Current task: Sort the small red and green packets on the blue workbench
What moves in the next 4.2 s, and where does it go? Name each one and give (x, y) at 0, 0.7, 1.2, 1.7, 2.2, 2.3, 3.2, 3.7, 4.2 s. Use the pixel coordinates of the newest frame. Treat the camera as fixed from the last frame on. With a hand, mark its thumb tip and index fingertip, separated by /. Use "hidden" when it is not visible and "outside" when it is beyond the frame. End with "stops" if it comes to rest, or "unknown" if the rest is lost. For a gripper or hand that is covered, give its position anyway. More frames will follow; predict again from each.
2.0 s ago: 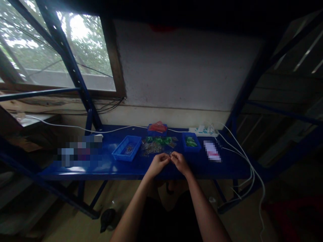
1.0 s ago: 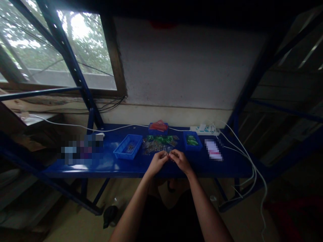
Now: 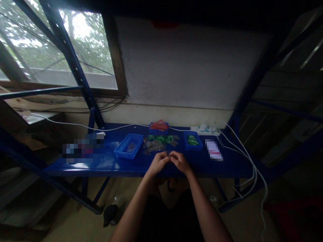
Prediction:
left hand: (169, 157)/(165, 161) (169, 151)/(164, 151) (168, 150)/(168, 154) (171, 154)/(171, 154) (170, 153)/(168, 151) (170, 153)/(169, 153) (170, 154)/(169, 155) (169, 153)/(168, 149) (168, 151)/(166, 151)
right hand: (170, 157)/(170, 159) (172, 151)/(169, 151) (171, 151)/(169, 150) (172, 150)/(169, 152) (171, 153)/(170, 153) (171, 153)/(169, 153) (171, 152)/(172, 153) (171, 151)/(168, 153) (172, 151)/(170, 151)

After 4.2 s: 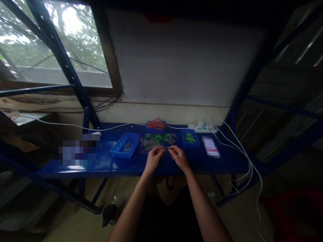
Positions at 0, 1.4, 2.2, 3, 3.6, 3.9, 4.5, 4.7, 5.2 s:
small clear plastic packet: hidden hidden (167, 146) (168, 152) stops
left hand: (165, 150)/(164, 149) (145, 144)/(147, 146) (166, 145)/(166, 144) (169, 151)/(168, 152) stops
right hand: (169, 149)/(167, 149) (170, 150)/(169, 150) (170, 148)/(169, 148) (169, 150)/(168, 151) (169, 150)/(168, 151) (169, 152)/(168, 152) (169, 153)/(168, 154) (169, 153)/(170, 156) (170, 152)/(171, 155)

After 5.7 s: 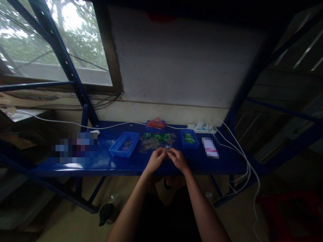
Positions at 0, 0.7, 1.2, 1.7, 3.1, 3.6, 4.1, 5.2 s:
small clear plastic packet: (167, 151) (167, 150) (169, 150) (166, 151) (167, 151) (166, 150) (160, 150) hidden
left hand: (167, 152)/(166, 155) (167, 150)/(166, 149) (168, 149)/(167, 150) (166, 149)/(165, 150) (166, 149)/(166, 150) (166, 149)/(167, 148) (160, 147)/(159, 146) (150, 146)/(153, 146)
right hand: (167, 152)/(166, 155) (169, 150)/(168, 150) (172, 150)/(167, 147) (168, 151)/(168, 149) (169, 150)/(169, 150) (168, 150)/(165, 149) (171, 148)/(169, 147) (170, 149)/(168, 150)

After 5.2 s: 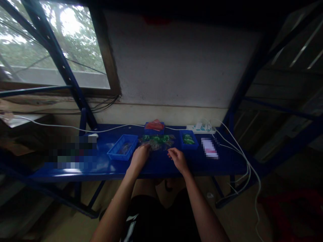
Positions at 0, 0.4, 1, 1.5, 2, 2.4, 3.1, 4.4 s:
left hand: (149, 148)/(152, 148) (164, 152)/(164, 151) (166, 155)/(165, 157) (168, 158)/(167, 160) (166, 153)/(166, 157) (168, 154)/(167, 159) (167, 153)/(167, 158) (166, 153)/(164, 150)
right hand: (169, 150)/(167, 151) (167, 152)/(166, 152) (167, 154)/(167, 155) (167, 155)/(168, 158) (166, 154)/(166, 155) (167, 154)/(168, 159) (168, 154)/(168, 158) (169, 152)/(166, 151)

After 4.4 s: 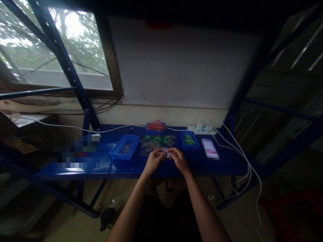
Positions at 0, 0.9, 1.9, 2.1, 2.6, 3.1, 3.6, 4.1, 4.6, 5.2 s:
small clear plastic packet: (166, 153) (153, 149) hidden hidden hidden hidden hidden hidden hidden hidden
small clear plastic packet: hidden hidden (161, 150) (166, 151) (166, 153) stops
left hand: (167, 153)/(165, 150) (155, 147)/(154, 150) (159, 152)/(163, 150) (165, 150)/(166, 148) (168, 151)/(167, 154) (168, 153)/(167, 155) (167, 156)/(166, 157) (168, 152)/(167, 154) (166, 153)/(165, 157) (168, 152)/(165, 156)
right hand: (170, 153)/(167, 152) (169, 152)/(167, 153) (169, 152)/(167, 151) (166, 153)/(167, 147) (166, 154)/(167, 154) (168, 154)/(168, 155) (167, 156)/(167, 159) (169, 152)/(168, 155) stops

